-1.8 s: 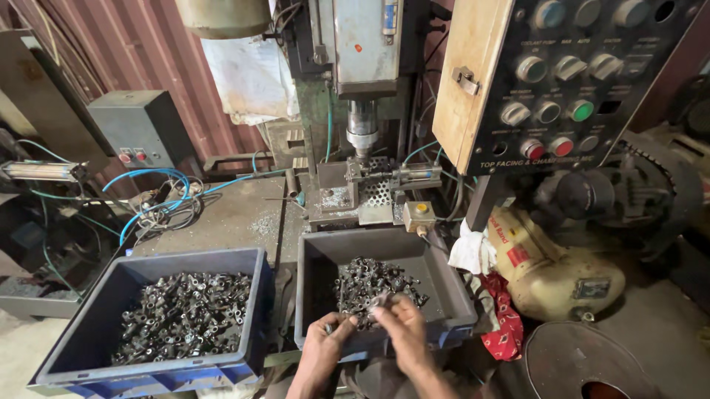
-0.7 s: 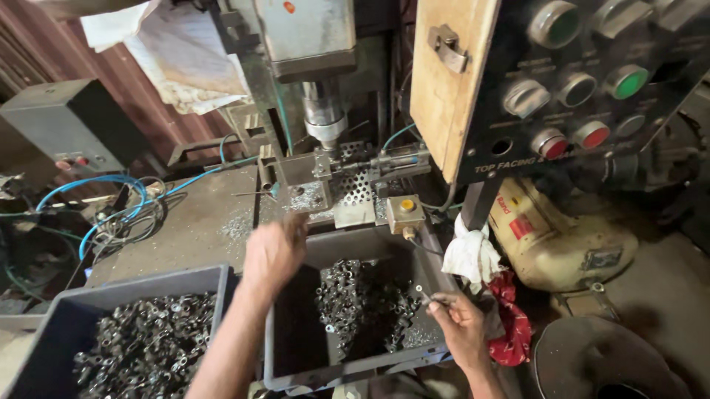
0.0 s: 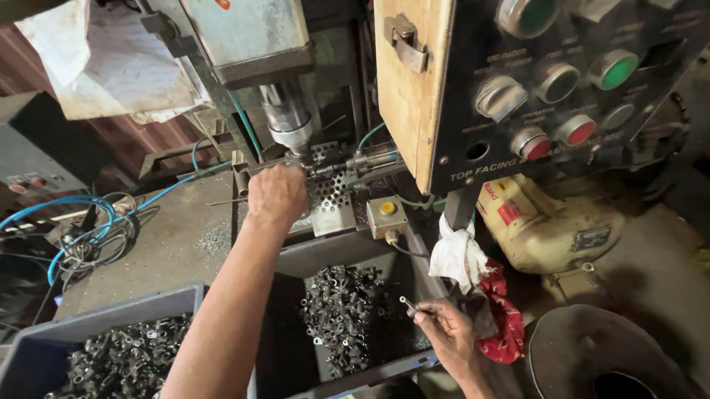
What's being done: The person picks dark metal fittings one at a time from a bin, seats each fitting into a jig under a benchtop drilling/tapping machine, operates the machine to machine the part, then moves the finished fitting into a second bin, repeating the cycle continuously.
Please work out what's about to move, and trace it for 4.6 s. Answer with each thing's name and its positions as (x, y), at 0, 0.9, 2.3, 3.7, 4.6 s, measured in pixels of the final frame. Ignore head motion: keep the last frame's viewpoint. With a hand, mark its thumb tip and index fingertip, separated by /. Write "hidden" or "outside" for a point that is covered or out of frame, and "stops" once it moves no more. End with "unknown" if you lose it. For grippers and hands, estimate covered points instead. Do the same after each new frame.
thin metal rod tool: hidden (297, 234) (289, 269) (182, 318) (197, 347)
dark metal fitting: (409, 305) (404, 286) (306, 170) stops
left hand: (291, 181)/(291, 188) (294, 242)/(297, 235) (283, 297)/(288, 281) (198, 339)/(201, 347) (202, 354)/(199, 342)
right hand: (420, 319)/(418, 309) (420, 287)/(419, 280) (382, 206)/(385, 193) (382, 315)/(388, 298) (331, 351)/(334, 321)

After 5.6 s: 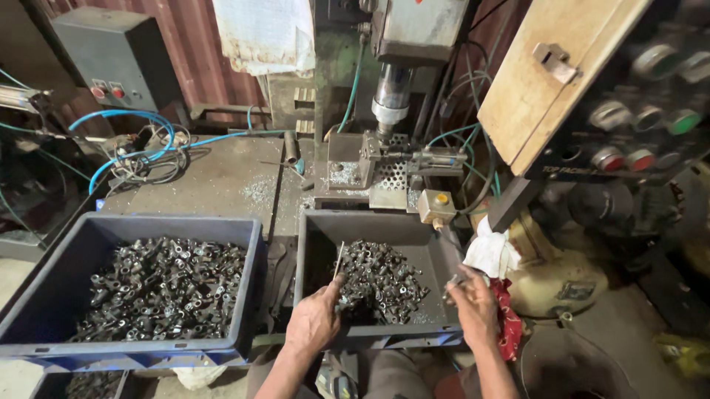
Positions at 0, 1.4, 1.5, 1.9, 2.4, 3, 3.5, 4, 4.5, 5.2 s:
thin metal rod tool: (338, 263) (374, 159) (372, 165) (363, 188) (353, 213) (343, 235) (345, 235) (345, 232) (308, 233) (212, 256)
dark metal fitting: (384, 150) (384, 150) (384, 150) (385, 156) (386, 203) hidden hidden hidden hidden hidden
dark metal fitting: (454, 285) (458, 278) (457, 279) (455, 278) (451, 273) (391, 169) (392, 163) (388, 149) stops
left hand: (332, 309)/(338, 274) (362, 171)/(364, 164) (361, 165)/(359, 170) (364, 164)/(360, 171) (344, 217)/(348, 211) (330, 258)/(337, 245) (332, 259)/(342, 245) (332, 256)/(340, 242) (305, 247)/(310, 232) (219, 277)/(215, 287)
right hand: (449, 287)/(456, 271) (454, 295)/(455, 286) (453, 297)/(453, 289) (452, 301)/(453, 292) (453, 289)/(454, 280) (395, 174)/(397, 173) (402, 168)/(403, 169) (430, 189)/(434, 183) (415, 286)/(427, 266) (411, 298)/(420, 284)

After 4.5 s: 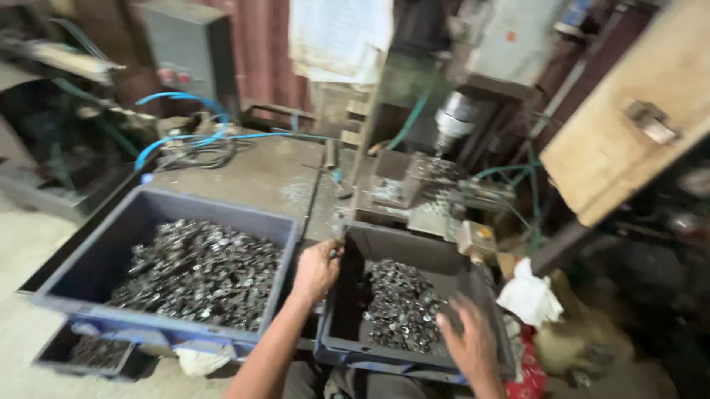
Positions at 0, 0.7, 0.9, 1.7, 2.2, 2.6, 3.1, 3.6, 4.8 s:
thin metal rod tool: (338, 243) (239, 248) (234, 248) (209, 245) (307, 282) (395, 298) (366, 282) (409, 185) hidden
dark metal fitting: hidden hidden hidden hidden (321, 283) (409, 327) (474, 316) stops
left hand: (333, 256)/(340, 243) (243, 270)/(237, 280) (240, 267)/(235, 280) (236, 255)/(226, 256) (315, 293)/(309, 281) (380, 335)/(392, 318) (349, 316)/(361, 288) (409, 187)/(410, 181) (416, 183)/(410, 184)
right hand: (440, 318)/(454, 299) (431, 328)/(441, 316) (433, 330)/(442, 318) (425, 324)/(435, 313) (410, 317)/(411, 305) (396, 328)/(393, 320) (464, 308)/(462, 305) (463, 321)/(464, 316) (462, 329)/(462, 320)

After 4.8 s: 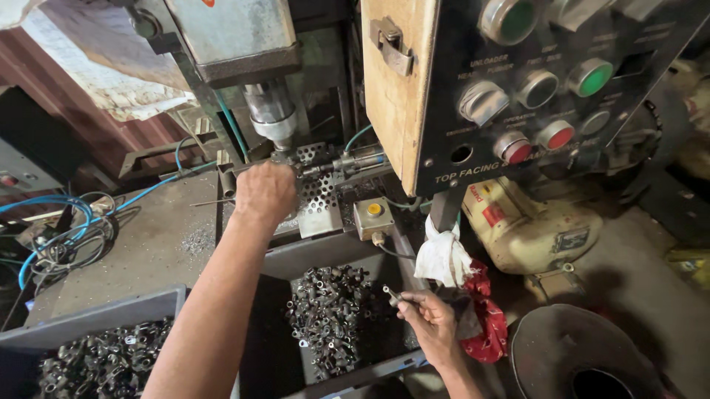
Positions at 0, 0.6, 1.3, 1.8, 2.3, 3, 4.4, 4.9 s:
thin metal rod tool: hidden (273, 250) (282, 267) (281, 266) (279, 260) (165, 344) (134, 334) (268, 313)
dark metal fitting: (302, 172) (315, 216) hidden hidden hidden hidden hidden hidden
dark metal fitting: (393, 295) (390, 292) (316, 178) (292, 170) stops
dark metal fitting: hidden hidden hidden hidden hidden hidden (172, 359) (314, 363)
left hand: (282, 185)/(280, 187) (266, 262)/(267, 252) (273, 294)/(276, 276) (274, 292)/(275, 273) (276, 277)/(278, 263) (176, 366)/(179, 372) (177, 365)/(176, 352) (290, 376)/(291, 352)
right hand: (403, 306)/(401, 295) (404, 296)/(402, 288) (330, 176)/(333, 175) (331, 198)/(337, 182) (372, 211)/(388, 198) (377, 316)/(385, 295) (364, 318)/(366, 301) (322, 373)/(314, 353)

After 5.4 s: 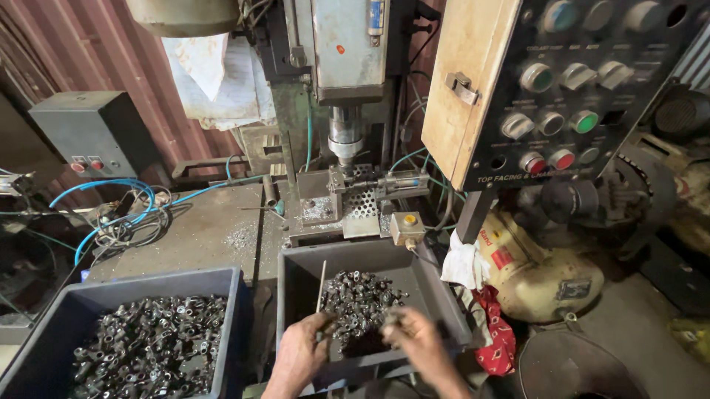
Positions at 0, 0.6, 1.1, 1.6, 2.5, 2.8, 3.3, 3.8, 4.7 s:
thin metal rod tool: (322, 288) (305, 292) (333, 198) (326, 226) (313, 273) (323, 274) (326, 273) (324, 270) (192, 309)
dark metal fitting: (347, 184) (347, 184) (347, 184) (353, 188) (360, 249) hidden hidden hidden hidden
dark metal fitting: (392, 320) (438, 299) (436, 292) (424, 296) (413, 285) (364, 215) (360, 194) (351, 183) (351, 183)
left hand: (332, 329)/(334, 318) (306, 325)/(301, 295) (323, 209)/(328, 203) (335, 196)/(331, 201) (313, 277)/(312, 273) (312, 298)/(316, 281) (317, 297)/(322, 282) (317, 295)/(320, 278) (205, 322)/(205, 331)
right hand: (389, 331)/(387, 317) (427, 308)/(435, 296) (431, 308)/(438, 293) (428, 320)/(429, 312) (425, 296)/(423, 289) (376, 219)/(377, 218) (373, 191)/(374, 190) (402, 222)/(407, 215) (396, 320)/(401, 305)

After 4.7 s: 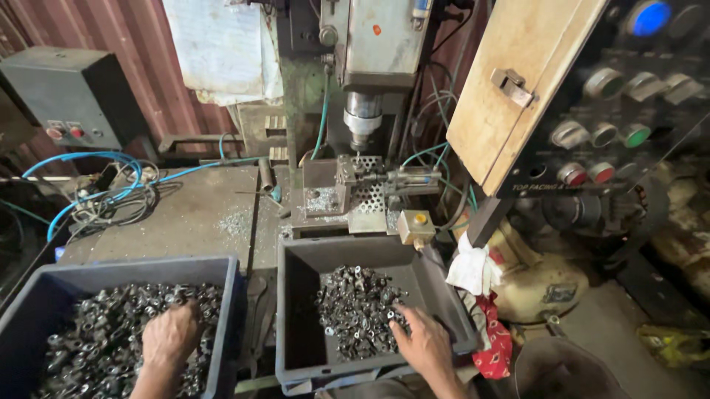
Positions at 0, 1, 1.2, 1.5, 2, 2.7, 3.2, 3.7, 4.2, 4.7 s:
thin metal rod tool: (177, 296) (183, 306) (170, 298) (257, 326) (330, 307) (304, 294) (318, 308) (345, 187) hidden hidden
dark metal fitting: hidden hidden (196, 327) (279, 325) (357, 335) (433, 308) (423, 301) (417, 311) stops
left hand: (192, 310)/(190, 319) (192, 340)/(189, 345) (202, 326)/(195, 323) (274, 325)/(269, 318) (345, 330)/(344, 337) (301, 340)/(304, 306) (305, 331)/(310, 312) (329, 202)/(332, 197) (337, 192)/(333, 197) (339, 199)/(337, 195)
right hand: (394, 320)/(400, 304) (395, 321)/(406, 304) (395, 322)/(405, 304) (372, 331)/(376, 303) (368, 342)/(366, 326) (427, 313)/(431, 298) (425, 313)/(428, 303) (425, 321)/(424, 312) (428, 328)/(427, 318) (431, 325)/(429, 316)

